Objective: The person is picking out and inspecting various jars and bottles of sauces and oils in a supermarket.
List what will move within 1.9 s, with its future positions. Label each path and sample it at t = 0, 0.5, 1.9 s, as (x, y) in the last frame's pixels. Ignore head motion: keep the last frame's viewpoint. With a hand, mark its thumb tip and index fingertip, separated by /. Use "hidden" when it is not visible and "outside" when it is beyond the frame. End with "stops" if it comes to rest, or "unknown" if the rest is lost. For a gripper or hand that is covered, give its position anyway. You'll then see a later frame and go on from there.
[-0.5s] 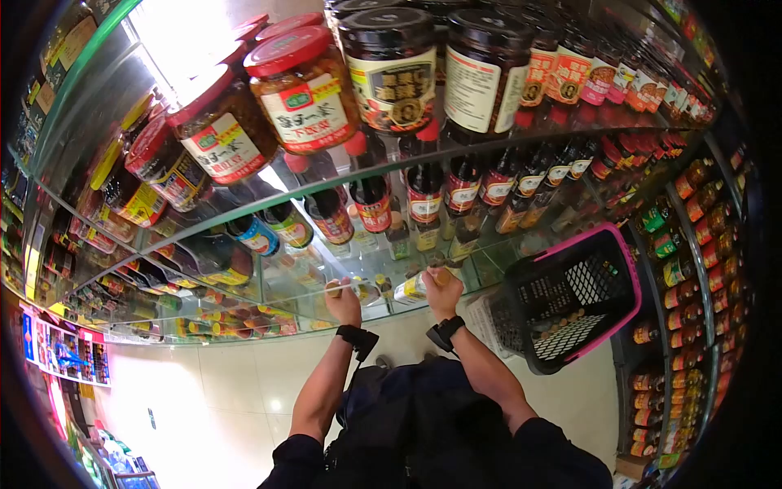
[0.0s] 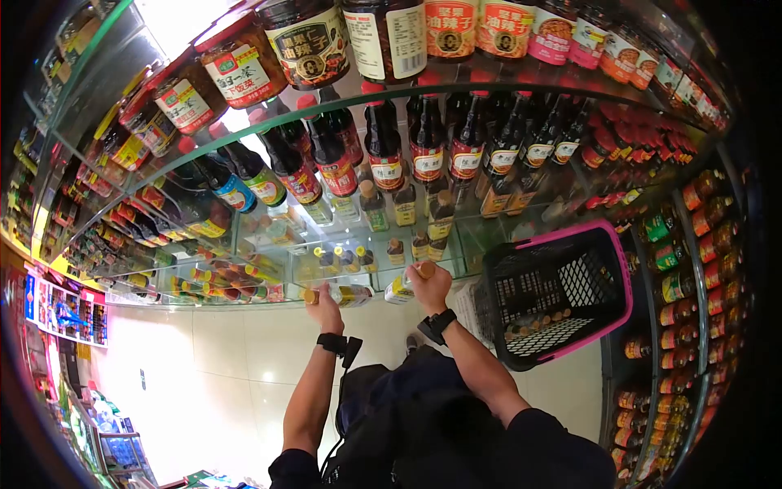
clear bottle with yellow label and gold cap: (342, 295) (373, 372) (608, 309)
clear bottle with yellow label and gold cap: (406, 285) (445, 348) (640, 305)
left hand: (325, 278)/(324, 283) (349, 364)/(351, 365) (606, 292)/(599, 296)
right hand: (412, 264)/(417, 264) (460, 329)/(462, 327) (647, 296)/(646, 294)

